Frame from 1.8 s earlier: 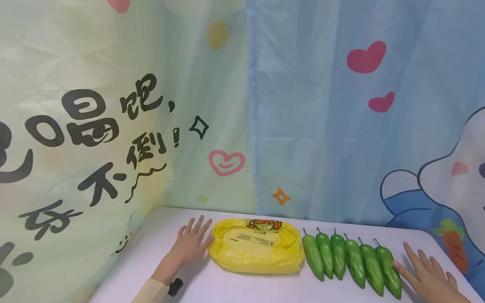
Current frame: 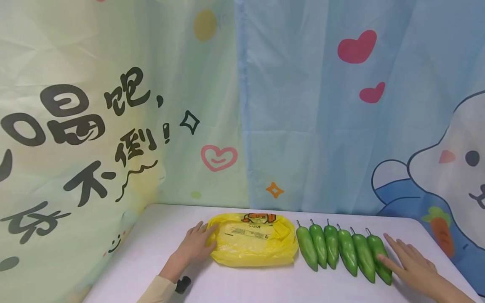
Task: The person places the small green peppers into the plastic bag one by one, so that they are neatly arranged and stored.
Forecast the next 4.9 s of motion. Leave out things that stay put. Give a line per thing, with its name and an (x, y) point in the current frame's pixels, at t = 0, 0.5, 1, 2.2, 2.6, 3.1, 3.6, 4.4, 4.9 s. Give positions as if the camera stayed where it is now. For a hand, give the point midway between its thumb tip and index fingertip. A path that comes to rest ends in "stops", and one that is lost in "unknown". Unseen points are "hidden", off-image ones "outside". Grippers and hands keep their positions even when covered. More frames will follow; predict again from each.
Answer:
right hand: (383, 242) (376, 246) (375, 255) (372, 251) (374, 249) (374, 249) (375, 249) (376, 244) (373, 242)

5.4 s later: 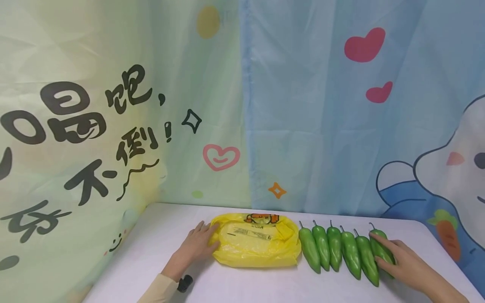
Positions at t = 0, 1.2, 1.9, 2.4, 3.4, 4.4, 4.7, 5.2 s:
small green pepper: (382, 252) (376, 250) (369, 247) (364, 246) (353, 244) (337, 241) (333, 239) (326, 237)
right hand: (375, 243) (368, 241) (362, 239) (357, 238) (346, 235) (331, 232) (327, 230) (320, 229)

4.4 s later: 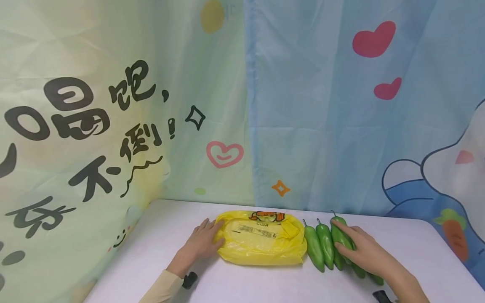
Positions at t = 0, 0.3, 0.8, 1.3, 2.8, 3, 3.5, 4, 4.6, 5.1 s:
small green pepper: (342, 240) (338, 238) (331, 236) (325, 235) (307, 232) (305, 232) (296, 230) (287, 229) (276, 232) (268, 232)
right hand: (336, 230) (332, 229) (325, 227) (320, 227) (302, 225) (299, 224) (291, 222) (283, 221) (273, 224) (265, 225)

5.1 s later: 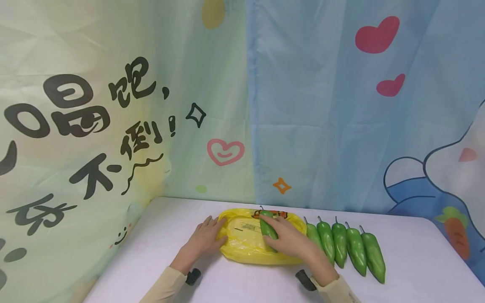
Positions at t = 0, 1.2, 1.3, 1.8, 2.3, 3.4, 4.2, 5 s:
small green pepper: (269, 231) (252, 233) (251, 233) (243, 232) stops
right hand: (266, 223) (251, 226) (249, 225) (242, 226) (239, 225) stops

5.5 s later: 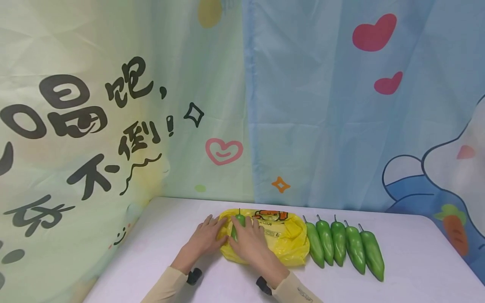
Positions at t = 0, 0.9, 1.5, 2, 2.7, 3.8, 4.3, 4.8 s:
right hand: (238, 224) (245, 224) (257, 224) (267, 225) (284, 227) (318, 235) (331, 240) (352, 240)

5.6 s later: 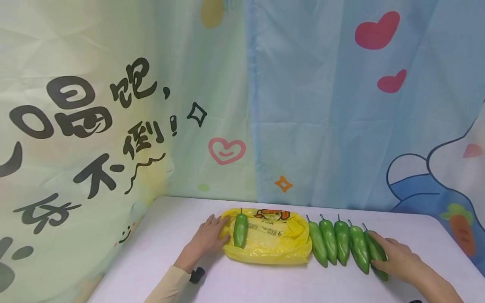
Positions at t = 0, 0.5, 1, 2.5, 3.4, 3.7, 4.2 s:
small green pepper: (377, 255) (377, 254) (378, 254) (381, 252) (375, 244) (372, 242) (364, 240)
right hand: (370, 246) (369, 246) (370, 248) (373, 246) (367, 237) (364, 235) (356, 231)

